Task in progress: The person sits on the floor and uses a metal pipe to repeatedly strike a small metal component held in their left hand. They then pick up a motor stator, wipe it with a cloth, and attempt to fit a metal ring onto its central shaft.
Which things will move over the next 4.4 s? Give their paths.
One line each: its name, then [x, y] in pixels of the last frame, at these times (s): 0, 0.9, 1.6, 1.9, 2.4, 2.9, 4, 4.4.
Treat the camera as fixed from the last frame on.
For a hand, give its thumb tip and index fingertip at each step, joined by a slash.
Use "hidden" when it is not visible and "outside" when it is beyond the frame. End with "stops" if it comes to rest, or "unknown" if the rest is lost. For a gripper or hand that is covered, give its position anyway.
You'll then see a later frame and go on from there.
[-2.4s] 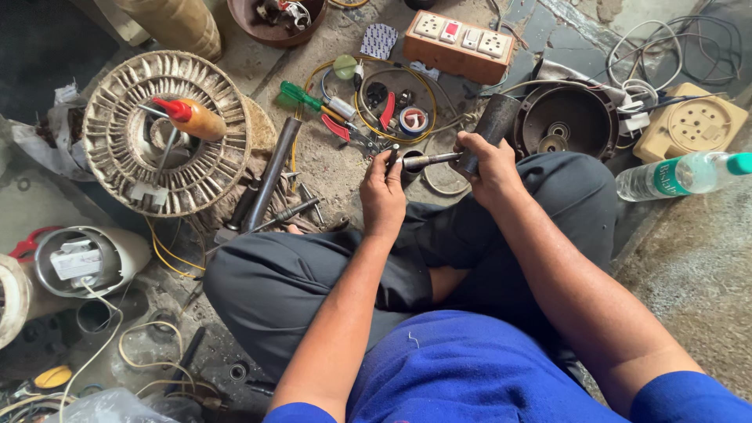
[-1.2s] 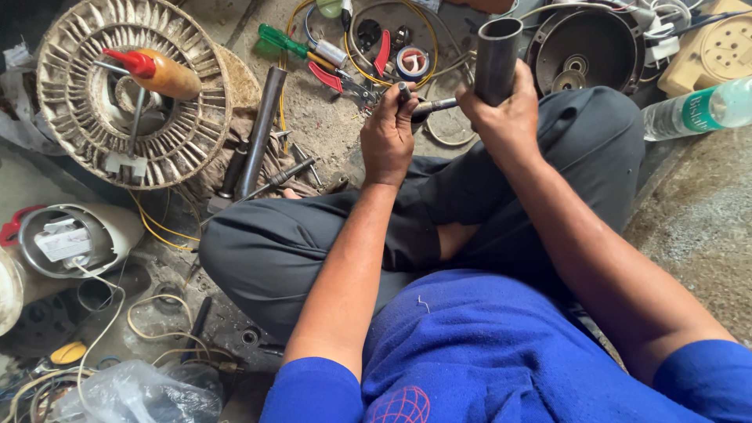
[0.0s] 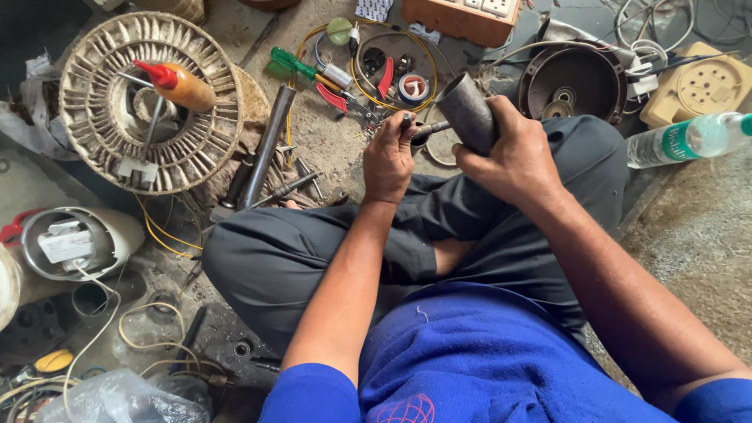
wide dark metal pipe: [470, 115] [481, 103] [497, 83] [572, 50] [508, 38] [485, 83] [487, 107] [491, 85]
right hand: [458, 149]/[481, 111] [467, 134]/[493, 88] [477, 116]/[511, 71] [499, 86]/[617, 31] [486, 85]/[535, 44] [477, 116]/[504, 77] [471, 136]/[488, 106] [470, 103]/[480, 92]

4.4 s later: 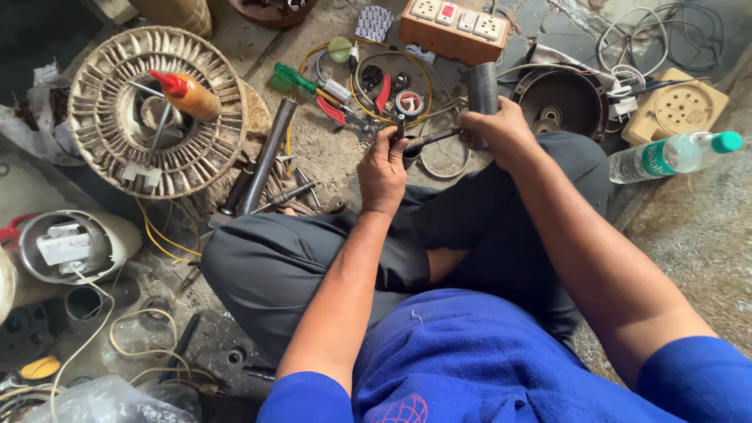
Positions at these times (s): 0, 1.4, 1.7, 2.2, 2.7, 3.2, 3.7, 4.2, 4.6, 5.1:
wide dark metal pipe: [483, 103] [494, 73] [435, 139] [513, 70] [455, 119] [492, 91] [473, 102] [452, 113] stops
small dark metal punch: [398, 129] [402, 135] [403, 144] [399, 137] [409, 138] [387, 136] [377, 132] [368, 132] [379, 132] [375, 136]
slim steel shaft: [435, 137] [425, 141] [427, 136] [430, 128] [418, 137] [432, 133] [419, 142] [405, 148] stops
left hand: [404, 138]/[395, 129] [409, 139]/[402, 126] [408, 142]/[403, 127] [407, 139]/[402, 129] [414, 143]/[407, 128] [393, 137]/[389, 128] [383, 144]/[375, 138] [370, 140]/[360, 133] [392, 133]/[384, 126] [386, 138]/[380, 132]
right hand: [463, 120]/[473, 110] [460, 117]/[505, 68] [440, 166]/[451, 127] [486, 108]/[525, 66] [452, 143]/[476, 101] [467, 104]/[470, 92] [452, 119]/[454, 110] [436, 138]/[441, 116] stops

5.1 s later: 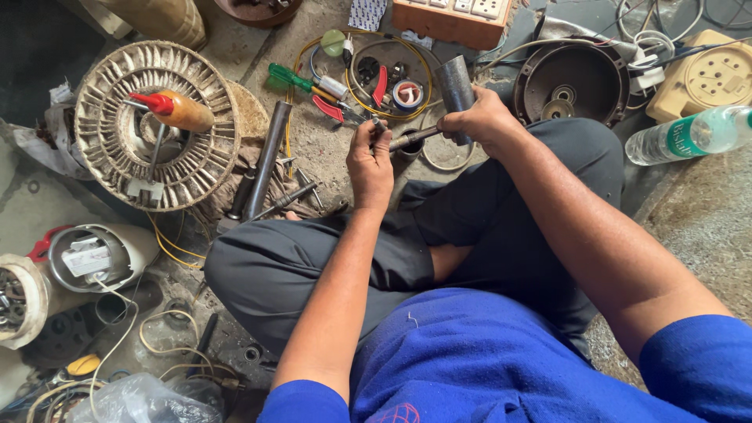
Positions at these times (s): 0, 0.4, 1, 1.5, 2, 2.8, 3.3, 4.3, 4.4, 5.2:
wide dark metal pipe: [458, 99] [458, 101] [460, 101] [456, 101] [477, 111] [466, 112] stops
small dark metal punch: [377, 129] [383, 133] [402, 116] [402, 123] [393, 114] [385, 108] [384, 113] [361, 107] [326, 108] [366, 139]
slim steel shaft: [415, 136] [419, 135] [426, 136] [424, 139] [428, 148] [422, 140] [419, 143] [411, 146] [406, 148] [412, 141]
left hand: [388, 130]/[382, 124] [396, 131]/[386, 122] [412, 118]/[402, 104] [410, 126]/[405, 120] [403, 117]/[393, 110] [398, 111]/[397, 108] [397, 120]/[391, 116] [375, 115]/[367, 114] [339, 113]/[340, 109] [378, 138]/[375, 141]
right hand: [441, 123]/[448, 100] [442, 127]/[452, 107] [444, 128]/[454, 104] [439, 129]/[450, 106] [449, 138]/[467, 117] [439, 129]/[454, 109] [437, 125]/[445, 113] stops

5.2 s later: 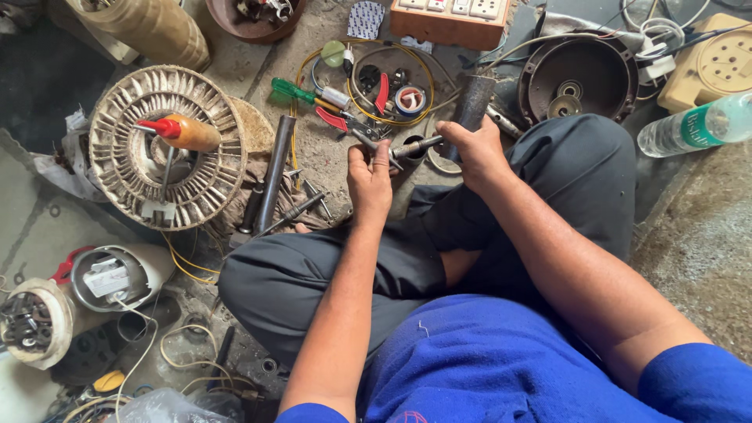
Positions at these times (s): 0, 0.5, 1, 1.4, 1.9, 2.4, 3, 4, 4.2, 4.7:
wide dark metal pipe: [468, 115] [468, 115] [538, 106] [515, 121] [511, 126] [486, 141] [485, 143] [490, 123] [499, 124] [415, 159]
small dark metal punch: [371, 146] [400, 136] [393, 129] [392, 128] [398, 125] [396, 126] [395, 124] [309, 146] [312, 146] [323, 142]
slim steel shaft: [417, 146] [428, 143] [429, 135] [425, 128] [431, 131] [432, 130] [434, 134] [370, 111] [371, 128] [377, 123]
left hand: [384, 144]/[381, 147] [416, 146]/[402, 134] [409, 126]/[393, 118] [407, 128]/[396, 122] [414, 128]/[401, 127] [411, 127]/[400, 125] [405, 125]/[395, 119] [318, 136]/[324, 139] [319, 137]/[322, 143] [321, 131]/[326, 136]
right hand: [441, 125]/[448, 115] [443, 126]/[450, 116] [495, 128]/[513, 105] [481, 144]/[499, 121] [477, 151]/[493, 129] [455, 162]/[471, 137] [457, 164]/[470, 142] [463, 133]/[477, 118] [473, 126]/[485, 113] [429, 177]/[419, 144]

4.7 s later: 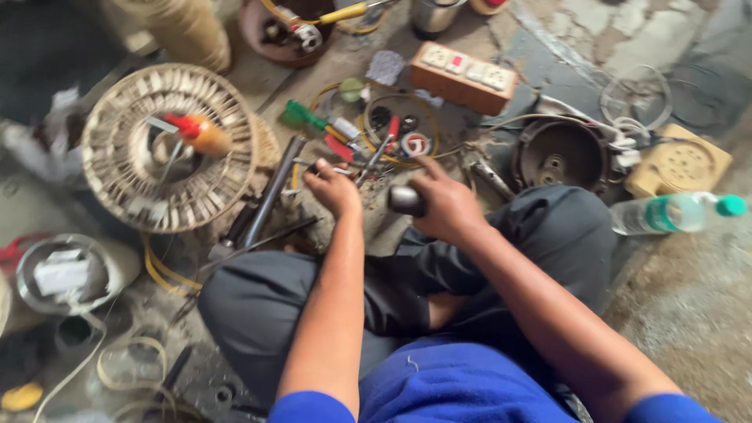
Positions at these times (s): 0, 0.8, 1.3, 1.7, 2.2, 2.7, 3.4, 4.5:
wide dark metal pipe: [409, 200] [426, 140] [439, 168] [441, 168] [448, 163] [444, 240] [442, 165] [423, 175]
small dark metal punch: [317, 168] [335, 174] [332, 171] [353, 165] [374, 177] [371, 175] [379, 177] [389, 181]
slim steel shaft: [374, 160] [392, 187] [388, 166] [400, 185] [398, 182] [390, 178] [393, 175] [395, 181]
left hand: [318, 158]/[322, 163] [344, 167]/[345, 171] [339, 163]/[341, 169] [362, 165]/[355, 170] [384, 181]/[379, 178] [378, 179]/[371, 174] [387, 185]/[377, 177] [391, 188]/[387, 177]
right hand: [419, 218]/[414, 186] [433, 158]/[442, 134] [435, 187]/[443, 155] [435, 186]/[445, 158] [430, 183]/[455, 155] [421, 243]/[433, 226] [427, 192]/[444, 166] [426, 201]/[440, 146]

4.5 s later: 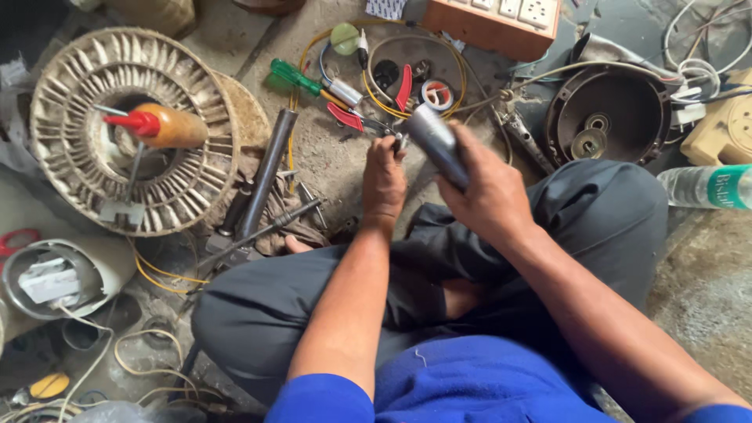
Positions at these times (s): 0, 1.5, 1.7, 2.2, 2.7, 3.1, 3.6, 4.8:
wide dark metal pipe: [438, 145] [472, 113] [466, 116] [461, 111] [436, 138] [463, 122] [462, 118] [470, 119]
right hand: [442, 174]/[458, 109] [456, 150]/[499, 78] [448, 157]/[505, 93] [446, 151]/[483, 81] [435, 170]/[451, 102] [434, 162]/[453, 100] [435, 163]/[466, 102] [455, 164]/[496, 91]

